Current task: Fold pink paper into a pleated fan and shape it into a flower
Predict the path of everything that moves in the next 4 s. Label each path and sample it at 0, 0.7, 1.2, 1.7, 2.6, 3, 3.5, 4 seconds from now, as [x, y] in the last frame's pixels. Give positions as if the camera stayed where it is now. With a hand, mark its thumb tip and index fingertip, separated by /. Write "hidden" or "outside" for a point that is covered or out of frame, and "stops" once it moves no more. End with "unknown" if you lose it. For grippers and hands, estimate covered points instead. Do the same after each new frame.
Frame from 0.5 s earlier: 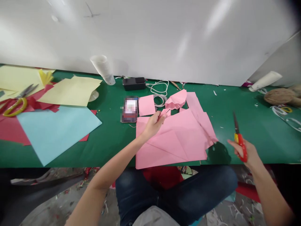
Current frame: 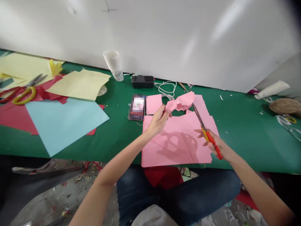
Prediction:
pleated pink paper flower: [171, 106] [170, 109] [172, 111] [172, 113] [172, 113] [170, 115] [162, 109] [165, 107]
scissors with red and yellow handles: [207, 133] [187, 130] [188, 131] [187, 131] [186, 131] [186, 132] [194, 121] hidden
left hand: [169, 109]/[168, 115] [172, 111]/[167, 116] [173, 113]/[171, 118] [170, 110]/[170, 119] [169, 110]/[168, 120] [171, 111]/[168, 120] [163, 103]/[163, 111] [168, 110]/[166, 108]
right hand: [202, 140]/[194, 131] [184, 139]/[178, 131] [190, 137]/[180, 134] [183, 133]/[184, 138] [182, 134]/[185, 139] [182, 135]/[188, 140] [190, 123]/[192, 130] unknown

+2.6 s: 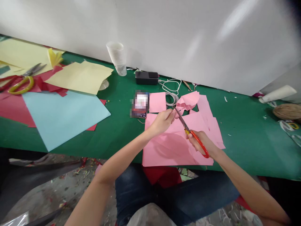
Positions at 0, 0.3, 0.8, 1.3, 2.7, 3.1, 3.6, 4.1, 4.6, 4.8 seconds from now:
pleated pink paper flower: [177, 113] [175, 114] [167, 108] [170, 106] [178, 113] [179, 114] stops
scissors with red and yellow handles: [190, 132] [190, 133] [199, 123] hidden [189, 131] stops
left hand: [175, 110]/[173, 119] [176, 111]/[173, 120] [169, 101]/[168, 110] [173, 109]/[171, 107] [183, 115]/[178, 117] [185, 117]/[178, 117] [185, 116]/[180, 122] stops
right hand: [186, 135]/[189, 141] [186, 136]/[191, 142] [195, 124]/[196, 132] unknown

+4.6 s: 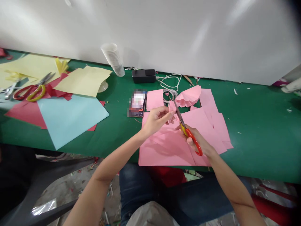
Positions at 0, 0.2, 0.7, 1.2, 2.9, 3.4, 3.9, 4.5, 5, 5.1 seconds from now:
pleated pink paper flower: [173, 110] [173, 110] [173, 110] [173, 111] [173, 109] [166, 98] [166, 101] [167, 106] [168, 107] [169, 108]
scissors with red and yellow handles: [186, 129] [186, 129] [186, 129] [186, 130] [183, 131] [186, 127] [195, 123] [187, 126] [183, 128] [184, 128]
left hand: [176, 111]/[173, 117] [176, 111]/[173, 117] [177, 111]/[173, 118] [176, 113]/[173, 120] [176, 112]/[172, 118] [163, 101]/[166, 97] [166, 104]/[166, 98] [170, 106]/[164, 106] [172, 110]/[168, 99] [172, 110]/[169, 100]
right hand: [187, 138]/[177, 132] [186, 138]/[178, 132] [187, 138]/[177, 133] [182, 132]/[181, 135] [178, 138]/[177, 132] [182, 133]/[177, 130] [196, 130]/[183, 124] [183, 137]/[176, 125] [184, 139]/[176, 132] [185, 138]/[176, 132]

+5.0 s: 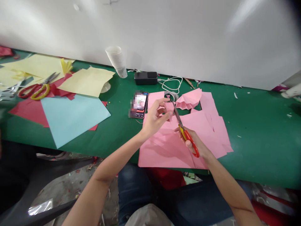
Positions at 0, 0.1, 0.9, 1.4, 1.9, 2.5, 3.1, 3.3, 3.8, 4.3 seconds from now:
pleated pink paper flower: [169, 109] [170, 110] [170, 110] [171, 111] [171, 111] [171, 111] [170, 111] [171, 111] [171, 112] [162, 103]
scissors with red and yellow handles: [183, 130] [184, 131] [184, 131] [184, 131] [184, 131] [184, 132] [184, 132] [184, 132] [184, 132] [188, 135]
left hand: [173, 112]/[170, 101] [173, 113]/[170, 103] [174, 115]/[171, 108] [173, 116]/[173, 107] [174, 116]/[169, 103] [174, 115]/[167, 108] [174, 115]/[165, 107] [175, 115]/[167, 107] [175, 116]/[166, 108] [166, 106]/[157, 99]
right hand: [184, 141]/[176, 134] [185, 140]/[176, 134] [187, 140]/[178, 136] [181, 134]/[182, 140] [179, 134]/[187, 141] [180, 133]/[187, 141] [179, 139]/[181, 138] [179, 135]/[186, 141] [179, 134]/[186, 142] [183, 146]/[182, 139]

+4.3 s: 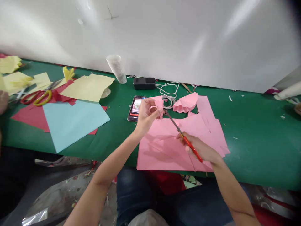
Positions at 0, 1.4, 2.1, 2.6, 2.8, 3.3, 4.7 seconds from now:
pleated pink paper flower: [159, 107] [180, 128] [180, 131] [179, 132] [180, 128] [178, 126] [182, 128]
scissors with red and yellow handles: [184, 137] [207, 132] stops
left hand: [163, 110]/[154, 103] [176, 127]/[175, 132] [179, 134]/[178, 133] [177, 132]/[178, 133] [173, 129]/[173, 131] [165, 122]/[166, 126] [173, 130]/[175, 116]
right hand: [180, 148]/[179, 141] [184, 128]/[182, 131] [181, 132]/[179, 133] [184, 133]/[182, 135] [188, 130]/[187, 132] [187, 130]/[187, 131] [195, 124]/[190, 126]

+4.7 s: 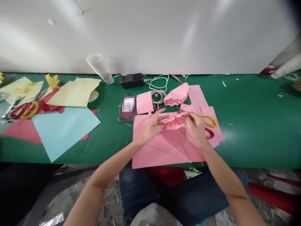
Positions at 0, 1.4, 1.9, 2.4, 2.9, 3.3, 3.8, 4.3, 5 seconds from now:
pleated pink paper flower: [173, 121] [168, 123] [170, 122] [170, 123] [171, 123] [168, 124] [170, 129] stops
left hand: [164, 124]/[166, 110] [162, 116]/[160, 112] [166, 124]/[163, 117] [163, 125]/[162, 118] [163, 116]/[164, 113] [162, 119]/[161, 123] [169, 124]/[170, 123] [165, 121]/[166, 124] [165, 123]/[165, 125]
right hand: [185, 116]/[181, 118] [169, 126]/[171, 119] [174, 126]/[175, 116] [177, 128]/[175, 118] [175, 130]/[172, 124] [172, 125]/[173, 115] [172, 123]/[169, 118] [171, 124]/[169, 116] [170, 126]/[169, 118]

